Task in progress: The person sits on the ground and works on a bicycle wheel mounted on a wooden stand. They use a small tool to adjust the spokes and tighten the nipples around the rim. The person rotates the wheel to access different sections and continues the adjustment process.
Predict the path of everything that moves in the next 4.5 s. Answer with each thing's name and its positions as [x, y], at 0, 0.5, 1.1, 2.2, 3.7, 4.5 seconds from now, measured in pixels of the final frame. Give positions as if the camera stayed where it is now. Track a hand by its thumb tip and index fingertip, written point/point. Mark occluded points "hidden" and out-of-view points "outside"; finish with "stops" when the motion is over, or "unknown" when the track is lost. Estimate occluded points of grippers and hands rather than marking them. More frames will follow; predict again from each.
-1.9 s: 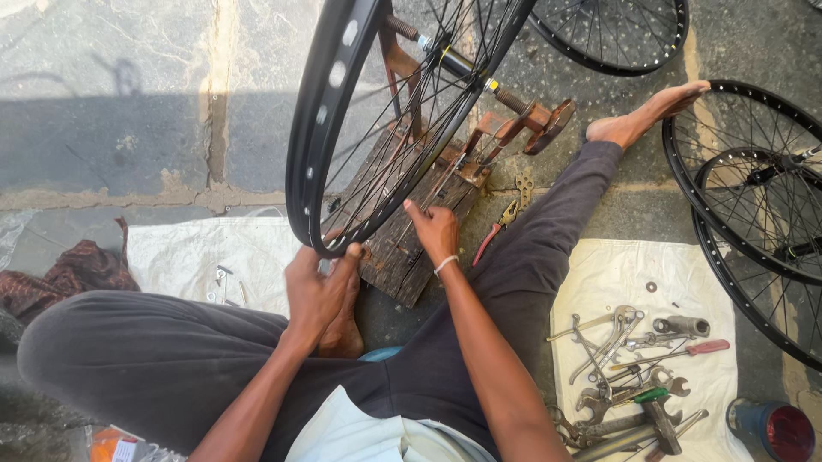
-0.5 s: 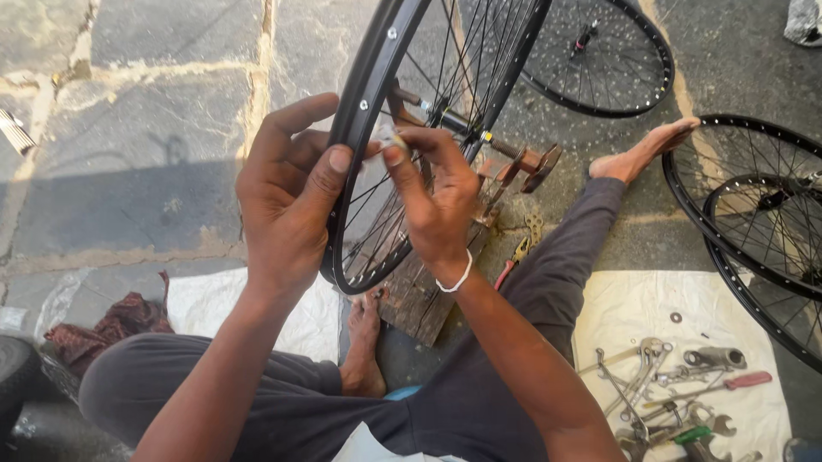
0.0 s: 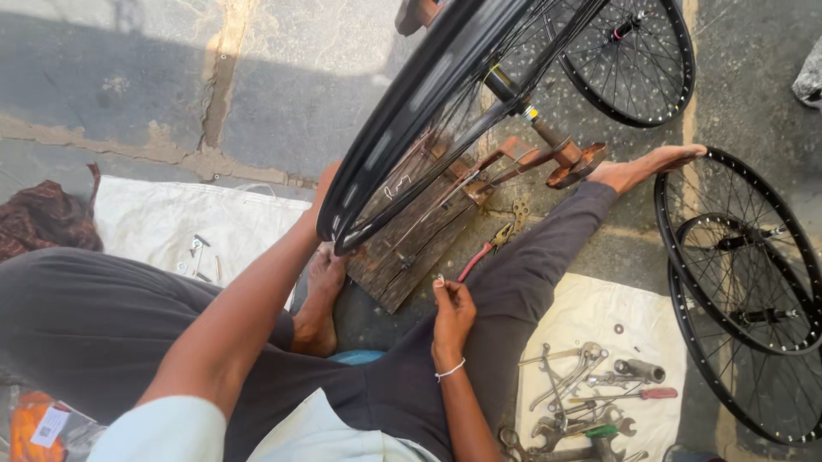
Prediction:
black spoked bicycle wheel: [469, 83] [521, 100] [525, 95] [475, 84] [463, 88] [510, 49]
small round metal spoke wrench: [439, 280] [437, 271] [391, 251] [337, 271] [360, 275] hidden
left hand: [370, 177]/[368, 173] [396, 184]/[378, 187] [401, 184]/[370, 191] [400, 182]/[373, 190] [379, 181]/[369, 183] [327, 198]/[333, 162]
right hand: [439, 281]/[437, 284] [435, 275]/[435, 278] [381, 259]/[392, 253] [316, 254]/[341, 277] [341, 275]/[361, 285] [358, 220]/[364, 173]

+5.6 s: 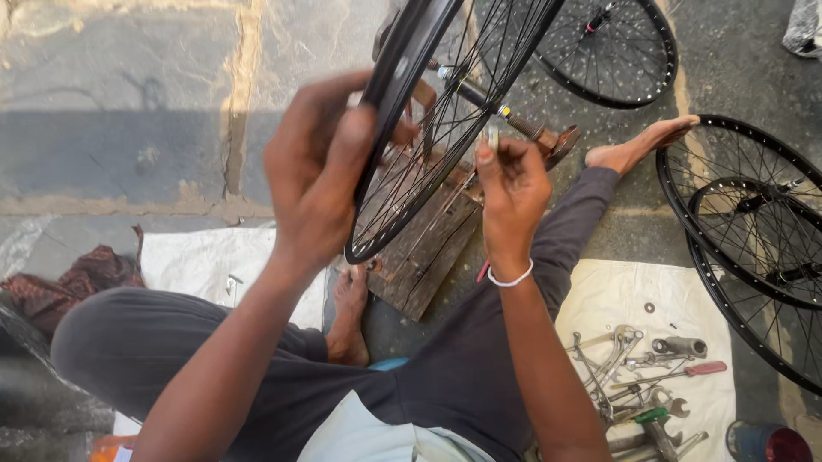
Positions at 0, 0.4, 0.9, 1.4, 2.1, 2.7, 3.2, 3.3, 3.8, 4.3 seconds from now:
black spoked bicycle wheel: [450, 90] [431, 106] [428, 115] [420, 116] [419, 118] [419, 118] [433, 115] [440, 115] [430, 124] [438, 88]
small round metal spoke wrench: [492, 137] [413, 243] [404, 243] [402, 241] [402, 241] [400, 245] [402, 244] [403, 245] [408, 250] [370, 228]
left hand: [342, 143]/[362, 116] [283, 211]/[299, 214] [337, 257]/[345, 257] [350, 260]/[347, 261] [371, 273]/[355, 246] [366, 266]/[354, 255] [431, 60]/[408, 63] [413, 100]/[386, 90] [379, 264]/[369, 248] [358, 250]/[337, 215]
right hand: [483, 154]/[485, 155] [407, 258]/[413, 246] [397, 253]/[402, 242] [397, 252]/[401, 241] [396, 253]/[401, 241] [395, 255]/[400, 244] [396, 254]/[400, 243] [397, 255]/[402, 244] [401, 259]/[405, 249] [373, 239]/[373, 215]

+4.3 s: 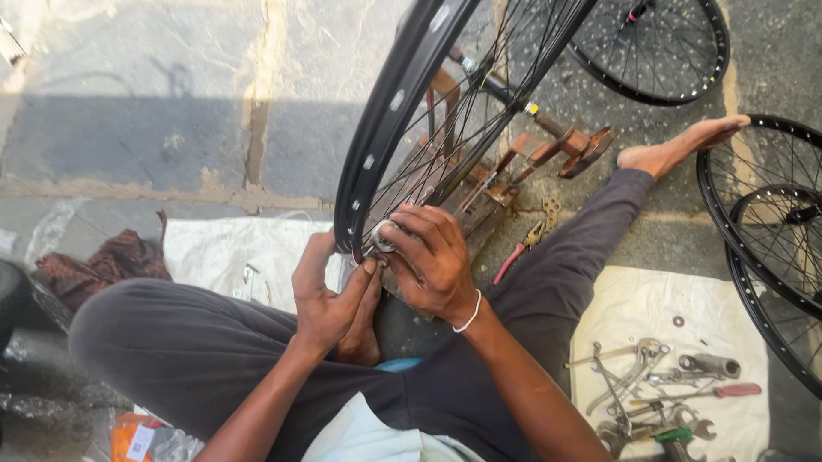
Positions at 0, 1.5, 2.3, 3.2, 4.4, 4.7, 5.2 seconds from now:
black spoked bicycle wheel: [462, 87] [504, 41] [462, 110] [439, 108] [437, 113] [447, 115] [430, 109]
small round metal spoke wrench: [384, 236] hidden [469, 226] [416, 241] stops
left hand: [371, 259]/[350, 222] [389, 190]/[375, 140] [310, 222]/[338, 220] [350, 254]/[354, 249] [372, 260]/[361, 251] [405, 108]/[392, 91] [362, 248]/[346, 235]
right hand: [387, 247]/[388, 223] [397, 168]/[398, 108] [460, 232]/[465, 226] [409, 254]/[414, 241] stops

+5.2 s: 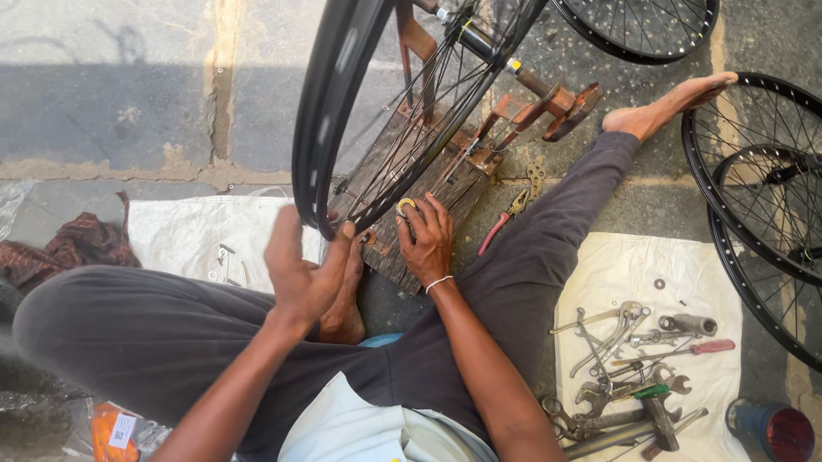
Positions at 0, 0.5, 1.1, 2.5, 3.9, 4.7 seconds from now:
black spoked bicycle wheel: [424, 54] [429, 54] [500, 15] [490, 38] [513, 61] [520, 64]
small round metal spoke wrench: [406, 207] [412, 210] hidden outside [486, 253] [436, 252]
left hand: [350, 216]/[332, 201] [354, 236]/[340, 216] [371, 189]/[336, 122] [468, 41]/outside [402, 174]/[391, 182] [408, 173]/[390, 184]
right hand: [402, 218]/[407, 205] [402, 220]/[408, 206] [382, 173]/[360, 105] [459, 8]/outside [484, 258]/[485, 258] [433, 261]/[435, 257]

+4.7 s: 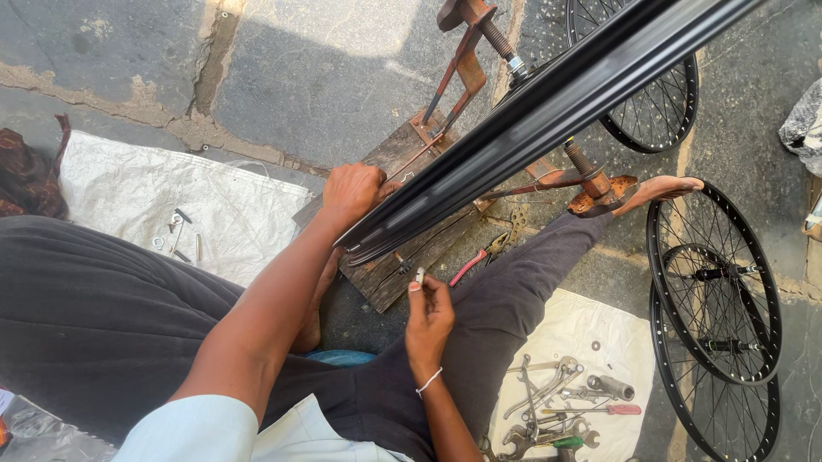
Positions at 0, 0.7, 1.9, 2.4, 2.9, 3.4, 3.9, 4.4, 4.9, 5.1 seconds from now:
black spoked bicycle wheel: [539, 115] [541, 110] [531, 105] [515, 103] [518, 104] [544, 95] [645, 131] [698, 151] [699, 154] [586, 98]
small round metal spoke wrench: [419, 276] [361, 275] [357, 303] [361, 271] [361, 292] [414, 232] [455, 223] [525, 208] [587, 158] [560, 237]
left hand: [402, 185]/[376, 190] [400, 186]/[374, 190] [380, 186]/[368, 187] [375, 187]/[364, 192] [377, 186]/[366, 184] [329, 138]/[351, 146] [434, 223]/[426, 200] [501, 207]/[489, 190] [592, 144]/[595, 64] [333, 185]/[378, 189]
right hand: [415, 285]/[415, 280] [349, 255]/[366, 269] [336, 275]/[361, 304] [351, 259]/[364, 268] [347, 274]/[365, 288] [407, 253]/[432, 222] [447, 234]/[477, 201] [468, 247]/[522, 222] [568, 193]/[590, 171] [543, 254]/[548, 245]

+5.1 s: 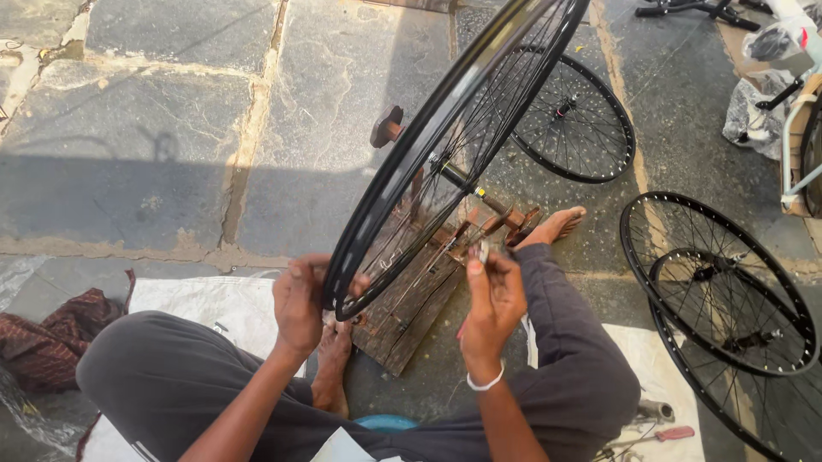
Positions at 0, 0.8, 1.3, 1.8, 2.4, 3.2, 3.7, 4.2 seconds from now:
black spoked bicycle wheel: [456, 160] [465, 208] [478, 209] [464, 207] [412, 192] [418, 194] [415, 193] [393, 181]
small round metal spoke wrench: [482, 253] [434, 350] [423, 353] [382, 347] [325, 334] [324, 344] [325, 342] [313, 330]
left hand: [311, 252]/[346, 253] [365, 278]/[341, 286] [367, 276]/[343, 285] [367, 273]/[344, 283] [360, 273]/[347, 281] [361, 273]/[349, 281] [357, 276]/[348, 283] [355, 280]/[343, 283]
right hand: [474, 268]/[477, 261] [435, 353]/[434, 353] [421, 352]/[420, 351] [379, 352]/[379, 351] [305, 336]/[327, 333] [312, 334]/[327, 341] [314, 332]/[326, 332] [291, 314]/[314, 329]

